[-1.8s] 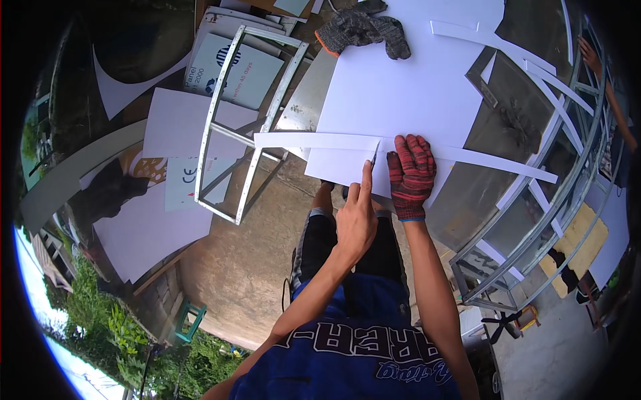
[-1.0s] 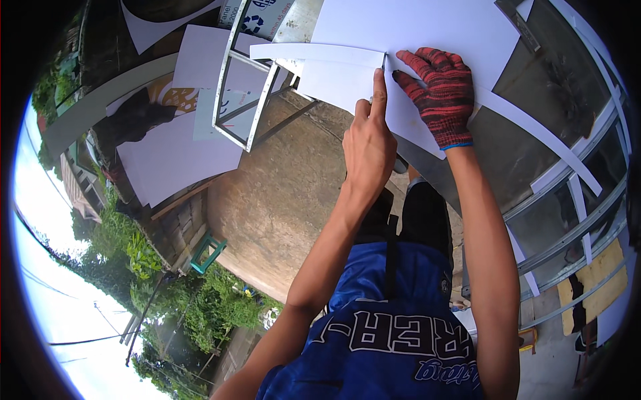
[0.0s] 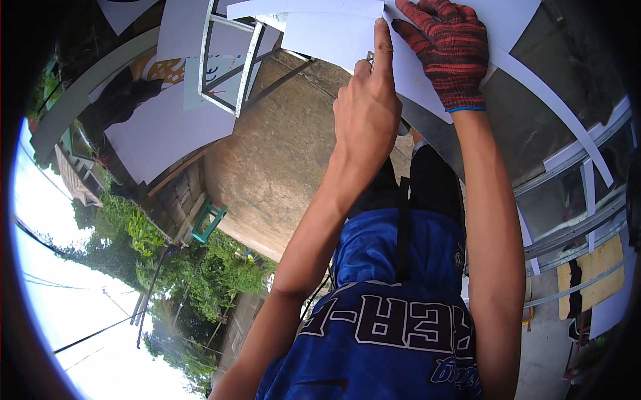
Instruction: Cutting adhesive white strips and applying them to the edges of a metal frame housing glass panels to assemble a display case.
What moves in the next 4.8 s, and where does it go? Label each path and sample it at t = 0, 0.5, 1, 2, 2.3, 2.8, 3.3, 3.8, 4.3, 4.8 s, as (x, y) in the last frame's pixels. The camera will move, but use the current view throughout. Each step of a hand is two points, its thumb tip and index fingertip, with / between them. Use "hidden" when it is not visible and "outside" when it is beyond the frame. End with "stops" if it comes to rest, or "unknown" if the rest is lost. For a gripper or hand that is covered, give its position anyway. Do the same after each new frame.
utility knife: (374, 54) (371, 71) (311, 82) (479, 7) (473, 1) (484, 32) stops
long white strip: (516, 68) (512, 71) (526, 83) hidden hidden (476, 360) (535, 0) (481, 45) (537, 11) hidden
long white strip: hidden hidden hidden hidden (582, 227) (582, 227) (582, 227) (564, 191) (577, 296) hidden
left hand: (377, 85)/(379, 24) (381, 107)/(369, 51) (322, 115)/(300, 85) (471, 29)/outside (498, 39)/outside (482, 256)/(522, 291) (403, 37)/outside (389, 93)/(379, 58) (439, 34)/(425, 4) outside
right hand: (404, 28)/(408, 8) (403, 19)/outside (391, 22)/outside unknown

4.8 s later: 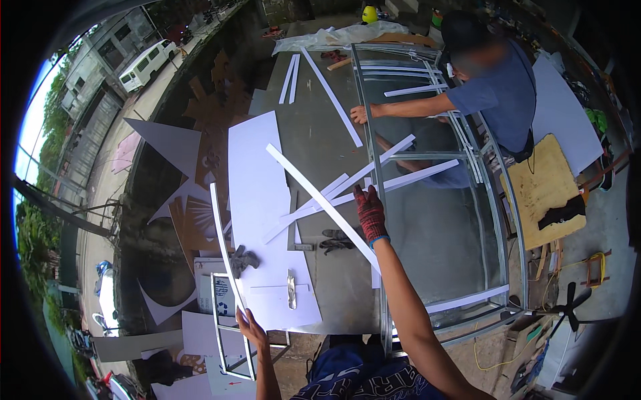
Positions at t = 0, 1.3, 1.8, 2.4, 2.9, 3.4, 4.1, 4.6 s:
long white strip: (223, 250) (407, 240) (406, 244) (410, 251) (409, 247) (411, 246) (411, 247) (406, 239)
long white strip: (324, 203) (294, 234) stops
left hand: (249, 310)/(239, 306) (384, 253)/(394, 237) (391, 251)/(401, 237) (399, 254)/(407, 240) (345, 265)/(339, 256) (339, 270)/(332, 261) (345, 269)/(335, 260) (329, 252)/(326, 251)
right hand: (358, 193)/(361, 189) (478, 234)/(485, 230) (482, 226)/(485, 219) (491, 230)/(492, 223) (492, 229)/(492, 223) (486, 228)/(487, 226) (480, 232)/(481, 229) (479, 224)/(479, 222)

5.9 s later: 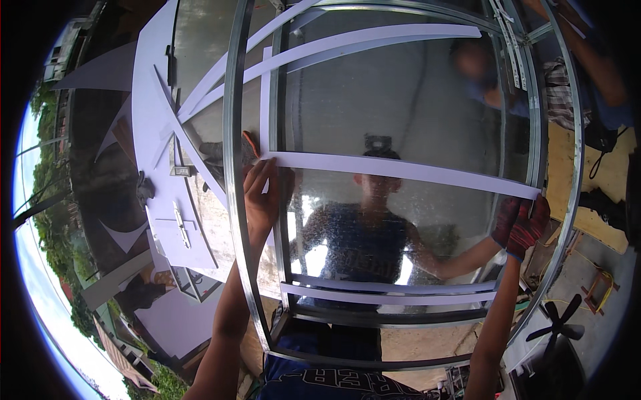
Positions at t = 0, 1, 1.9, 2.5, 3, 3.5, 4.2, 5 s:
long white strip: (411, 171) (408, 165) (429, 172) (424, 171) (431, 173) (428, 171) (422, 169) (411, 162)
left hand: (274, 173)/(276, 163) (324, 207)/(304, 178) (291, 172)/(278, 163) (288, 176)/(271, 162) (284, 177)/(266, 161) (280, 176)/(263, 159) (307, 161)/(327, 167) (327, 160)/(335, 166)
right hand: (530, 202)/(540, 194) (527, 198)/(537, 193) (526, 202)/(533, 194) (525, 198)/(530, 198) (518, 201)/(527, 201) (496, 186)/(487, 185) (505, 188)/(494, 188) (503, 180)/(508, 182)

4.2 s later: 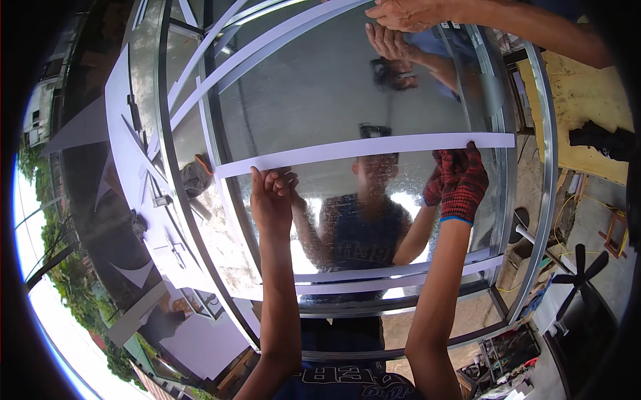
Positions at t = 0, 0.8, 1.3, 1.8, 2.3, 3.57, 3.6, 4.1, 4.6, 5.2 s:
left hand: (256, 167)/(275, 168) (273, 161)/(283, 165) (275, 163)/(282, 164) (274, 161)/(281, 166) (277, 160)/(285, 166) (268, 160)/(277, 166) (267, 160)/(276, 166) (259, 161)/(272, 165) (252, 160)/(269, 161) (235, 193)/(210, 180)
right hand: (473, 143)/(462, 146) (475, 136)/(483, 137) (469, 135)/(492, 131) (482, 134)/(481, 130) (481, 137)/(474, 138) (478, 133)/(467, 140) (477, 132)/(466, 140) (477, 134)/(464, 141) (475, 131)/(460, 135) (470, 130)/(459, 133)

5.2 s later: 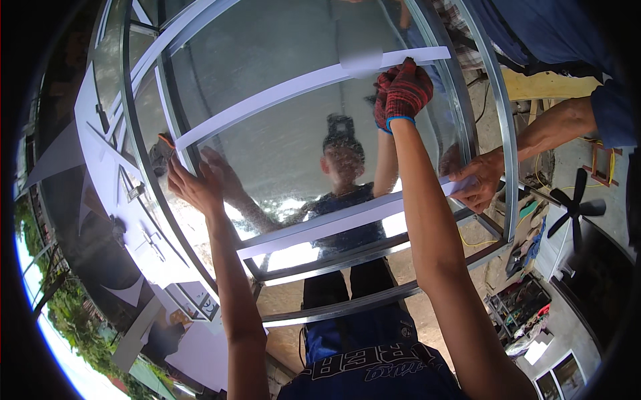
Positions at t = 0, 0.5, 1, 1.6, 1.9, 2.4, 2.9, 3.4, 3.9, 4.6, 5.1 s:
left hand: (199, 164)/(174, 154) (205, 159)/(179, 148) (211, 153)/(186, 142) (211, 154)/(191, 138) (211, 154)/(194, 136) (209, 154)/(190, 140) (210, 155)/(190, 142) (210, 156)/(189, 142) (210, 154)/(188, 141) (214, 155)/(193, 141) (219, 156)/(198, 140)
right hand: (410, 60)/(400, 66) (410, 68)/(405, 73) (402, 68)/(409, 66) (422, 76)/(431, 61) (439, 71)/(441, 51) (443, 73)/(444, 54) (438, 73)/(444, 57) (439, 70)/(441, 55) (440, 68)/(444, 61) (439, 70)/(450, 60) (442, 65)/(457, 64)

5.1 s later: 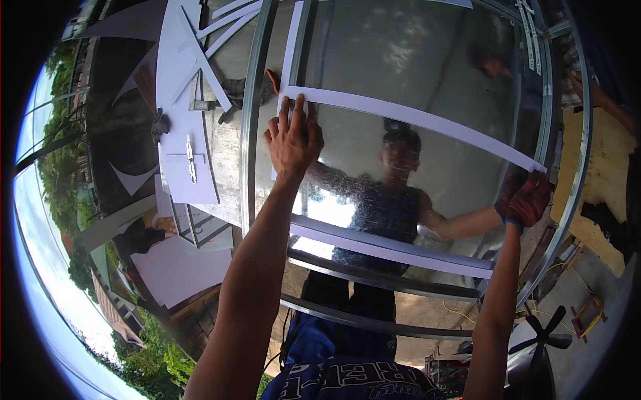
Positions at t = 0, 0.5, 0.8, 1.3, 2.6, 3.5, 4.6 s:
long white strip: (421, 118) (419, 119) (415, 118) (416, 126) (424, 142) (440, 138) (410, 123)
left hand: (312, 124)/(300, 96) (313, 124)/(302, 98) (316, 126)/(306, 96) (321, 130)/(306, 101) (287, 111)/(280, 111) (261, 98)/(257, 99) (267, 102)/(264, 102)
right hand: (530, 171)/(540, 175) (532, 174)/(540, 174) (533, 168)/(543, 173) (546, 188)/(546, 186) (547, 200)/(549, 196) (521, 178)/(528, 177) (525, 181)/(528, 178)

